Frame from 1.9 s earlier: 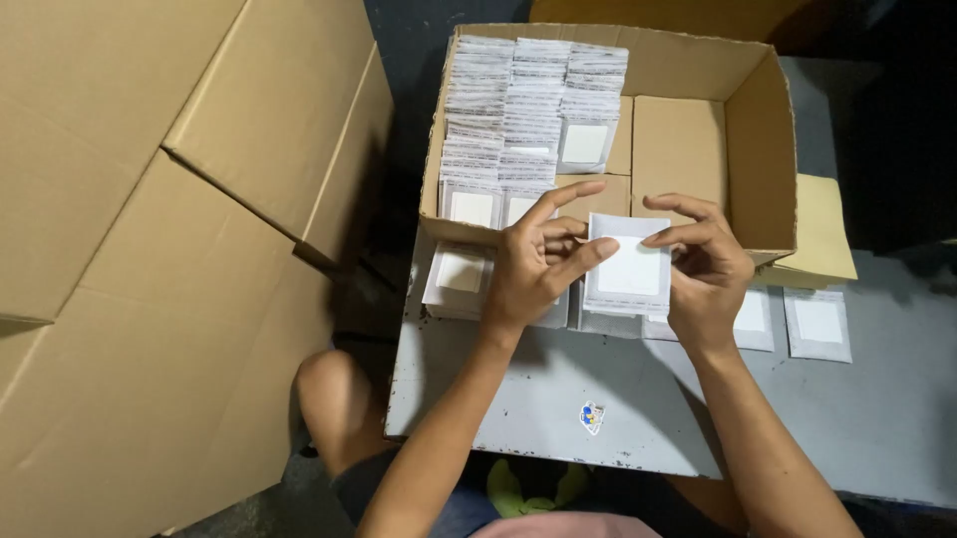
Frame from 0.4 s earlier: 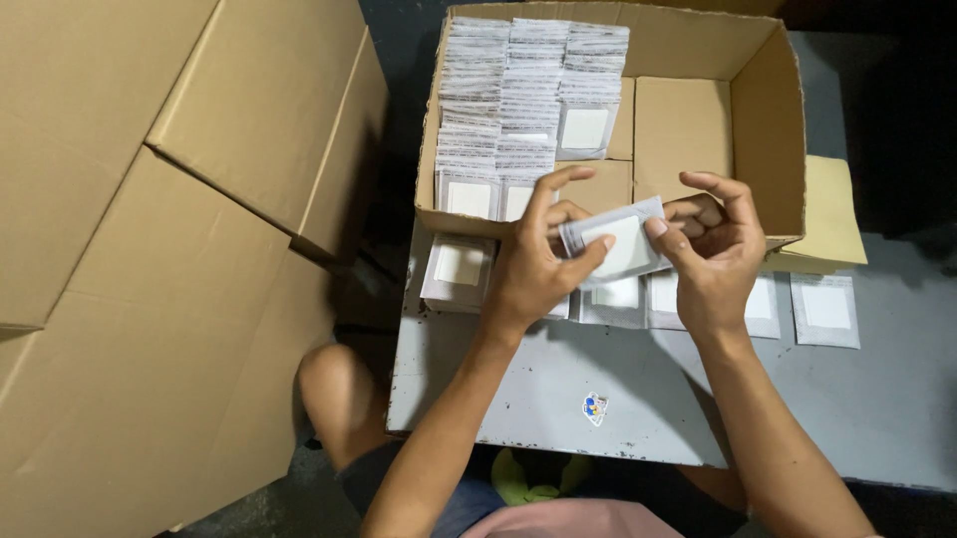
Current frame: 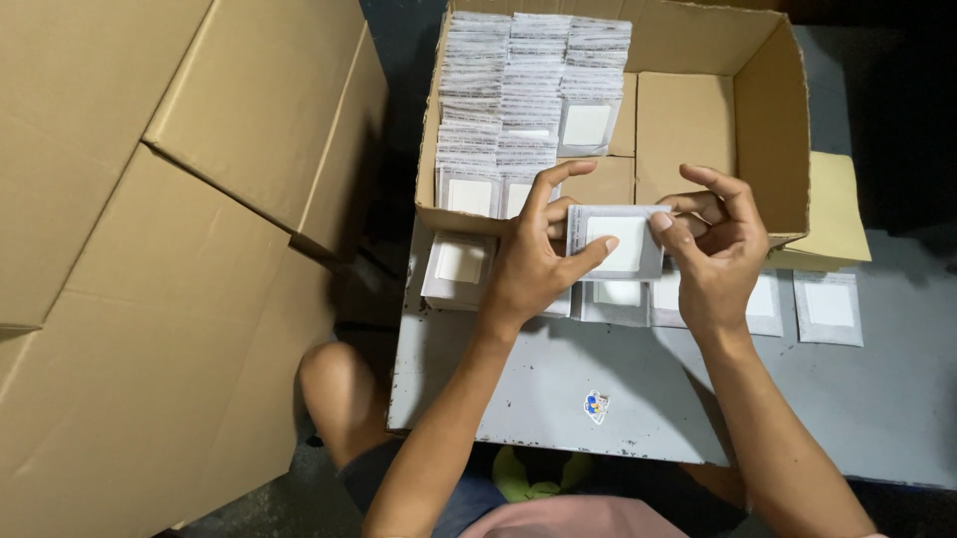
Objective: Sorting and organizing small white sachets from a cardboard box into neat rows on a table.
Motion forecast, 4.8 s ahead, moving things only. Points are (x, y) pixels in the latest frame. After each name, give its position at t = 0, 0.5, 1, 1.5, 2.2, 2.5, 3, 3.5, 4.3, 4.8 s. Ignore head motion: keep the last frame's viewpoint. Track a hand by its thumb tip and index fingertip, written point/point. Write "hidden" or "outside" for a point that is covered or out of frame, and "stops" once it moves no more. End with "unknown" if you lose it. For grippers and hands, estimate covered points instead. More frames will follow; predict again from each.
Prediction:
white sachet in translucent sleeve: (616, 244) (617, 245) (617, 249) (597, 230) (607, 195) (605, 190) (608, 210) (643, 195) (725, 307) (687, 291)
left hand: (614, 242)/(594, 158) (615, 247)/(596, 153) (620, 247)/(601, 152) (598, 220)/(560, 147) (609, 233)/(556, 130) (593, 231)/(548, 140) (593, 229)/(562, 150) (607, 239)/(587, 174) (621, 287)/(630, 273) (627, 293)/(626, 273)
right hand: (659, 213)/(692, 170) (662, 212)/(693, 176) (645, 220)/(675, 181) (629, 234)/(659, 181) (623, 232)/(667, 173) (632, 223)/(663, 167) (639, 223)/(683, 161) (666, 205)/(718, 168) (748, 314)/(762, 303) (709, 296)/(713, 284)

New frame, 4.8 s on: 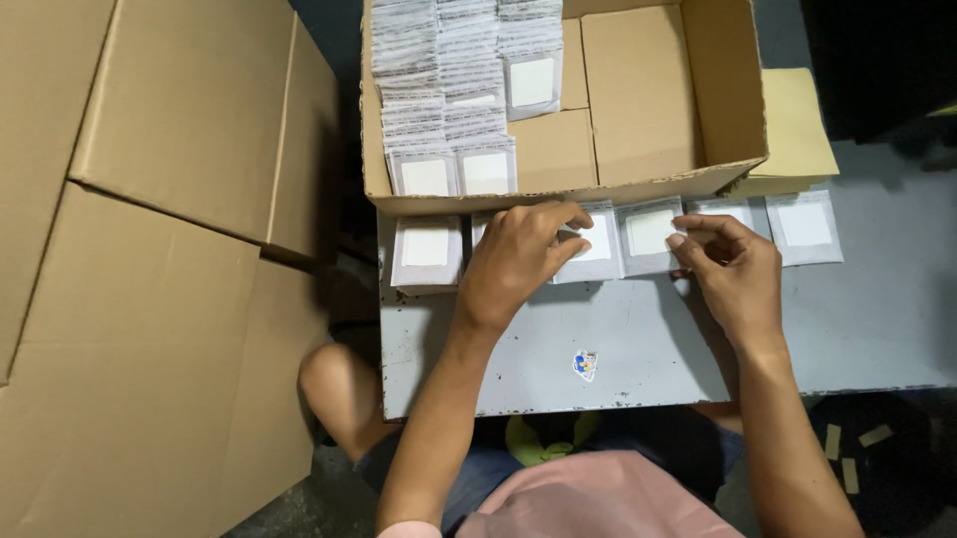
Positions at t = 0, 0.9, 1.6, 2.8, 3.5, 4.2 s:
white sachet in translucent sleeve: (534, 84) (534, 84) (534, 84) (527, 86) (545, 79) (538, 23)
left hand: (587, 250)/(582, 229) (582, 254)/(581, 227) (499, 173)/(495, 160) (486, 169)/(474, 165) (510, 53)/(507, 62) (518, 55)/(514, 4)
right hand: (671, 238)/(675, 225) (666, 244)/(694, 223) (618, 130)/(621, 124) (553, 80)/(556, 61) (569, 60)/(564, 21) (547, 6)/outside

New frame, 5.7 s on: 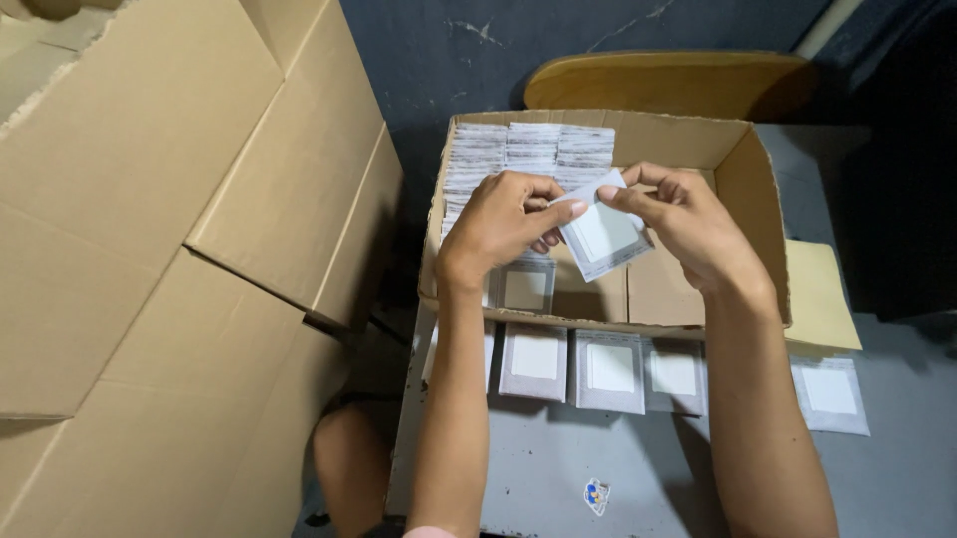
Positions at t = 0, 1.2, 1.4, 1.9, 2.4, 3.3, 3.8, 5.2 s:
white sachet in translucent sleeve: (603, 227) (587, 221) (591, 215) (600, 195) (591, 201) (577, 215) (589, 183) (630, 163)
left hand: (576, 212)/(577, 216) (575, 210)/(563, 217) (575, 213)/(564, 211) (578, 224)/(569, 211) (572, 208)/(563, 203) (559, 172)/(566, 183) (578, 220)/(573, 168) (556, 203)/(556, 216)
right hand: (602, 196)/(600, 202) (587, 230)/(590, 165) (597, 229)/(598, 172) (585, 203)/(600, 179) (578, 210)/(585, 178) (606, 169)/(592, 189) (590, 198)/(598, 173) (653, 162)/(658, 156)

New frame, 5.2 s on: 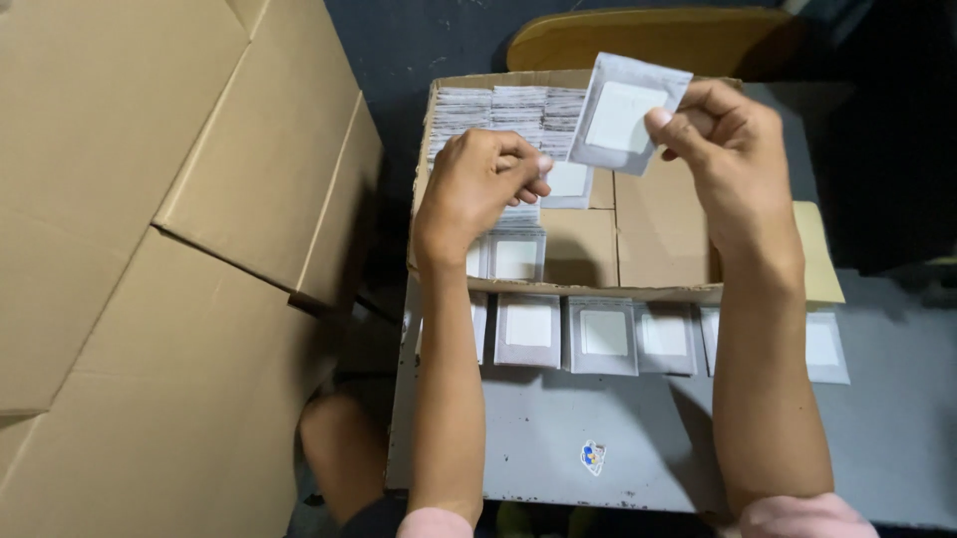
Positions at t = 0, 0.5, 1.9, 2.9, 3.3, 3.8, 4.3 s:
white sachet in translucent sleeve: (627, 115) (691, 240) (668, 346) (660, 346) stops
left hand: (550, 161)/(550, 175) (557, 153)/(548, 136) (592, 357)/(598, 342) (521, 269)/(513, 240) (521, 261)/(520, 252) (516, 263)/(514, 246) (519, 263)/(514, 246)
right hand: (651, 113)/(655, 108) (723, 239)/(728, 235) (684, 342)/(707, 330) (664, 260)/(662, 241) (593, 205)/(600, 193) (567, 189)/(591, 179) (592, 186)/(596, 175)

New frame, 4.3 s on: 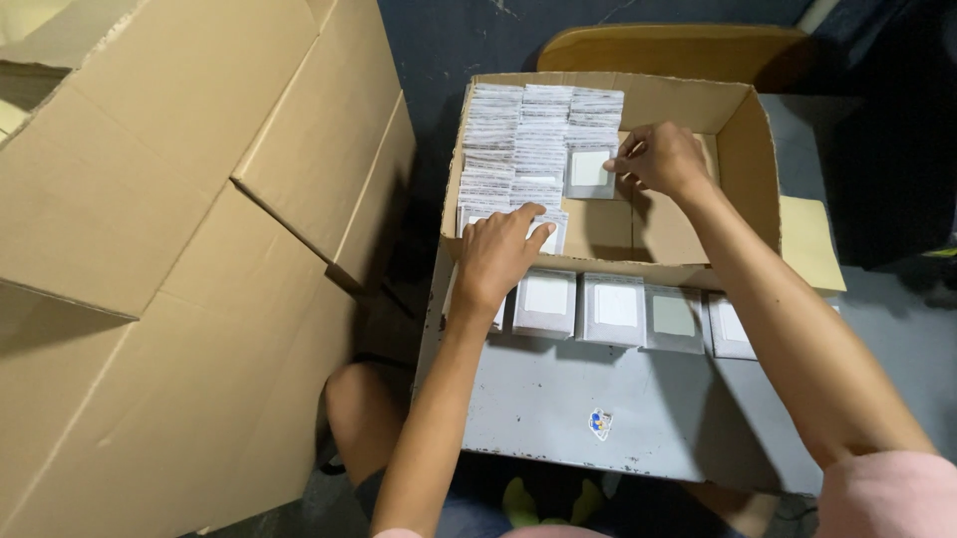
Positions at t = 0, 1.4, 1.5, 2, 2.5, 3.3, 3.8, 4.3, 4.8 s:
white sachet in translucent sleeve: (591, 170) (642, 223) (642, 231) (634, 254) (643, 251) (639, 250) (640, 263) (639, 255) (653, 244)
left hand: (545, 226)/(540, 215) (613, 217)/(610, 223) (616, 223)/(609, 226) (624, 230)/(617, 230) (637, 246)/(622, 239) (633, 252)/(615, 245) (617, 227)/(612, 255) (626, 244)/(616, 240) (625, 263)/(619, 241)
right hand: (614, 171)/(617, 161) (651, 257)/(681, 200) (647, 256)/(662, 214) (632, 261)/(642, 252) (656, 245)/(657, 244) (652, 254)/(661, 244) (655, 249)/(656, 246) (641, 261)/(653, 248) (644, 256)/(670, 230)

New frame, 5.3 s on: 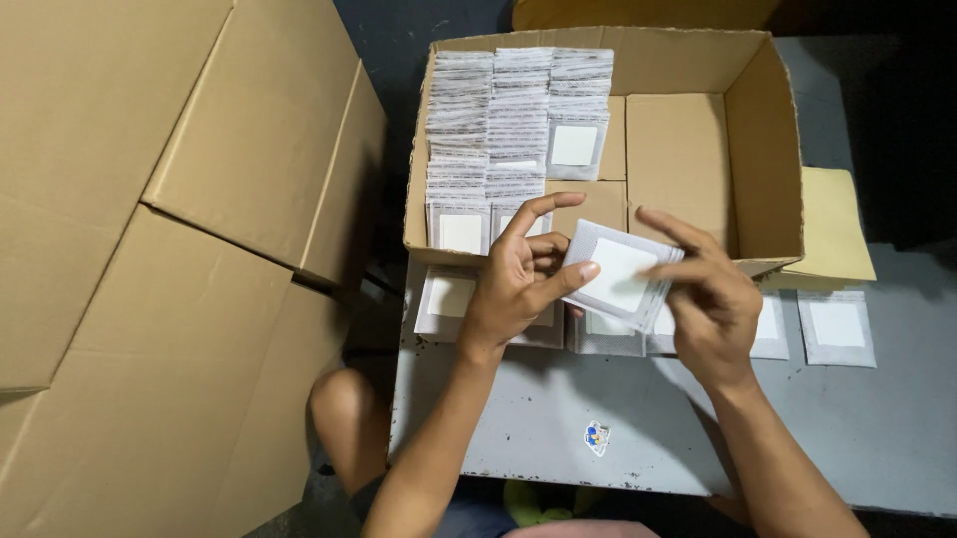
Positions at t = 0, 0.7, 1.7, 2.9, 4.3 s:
white sachet in translucent sleeve: (619, 275) (619, 300) (618, 285) (623, 282) (611, 246)
left hand: (592, 269)/(578, 200) (611, 300)/(598, 210) (599, 259)/(598, 220) (610, 269)/(607, 261) (610, 272)/(580, 211)
right hand: (659, 268)/(640, 281) (631, 286)/(637, 230) (631, 280)/(653, 212) (611, 297)/(629, 272) (665, 248)/(660, 223)

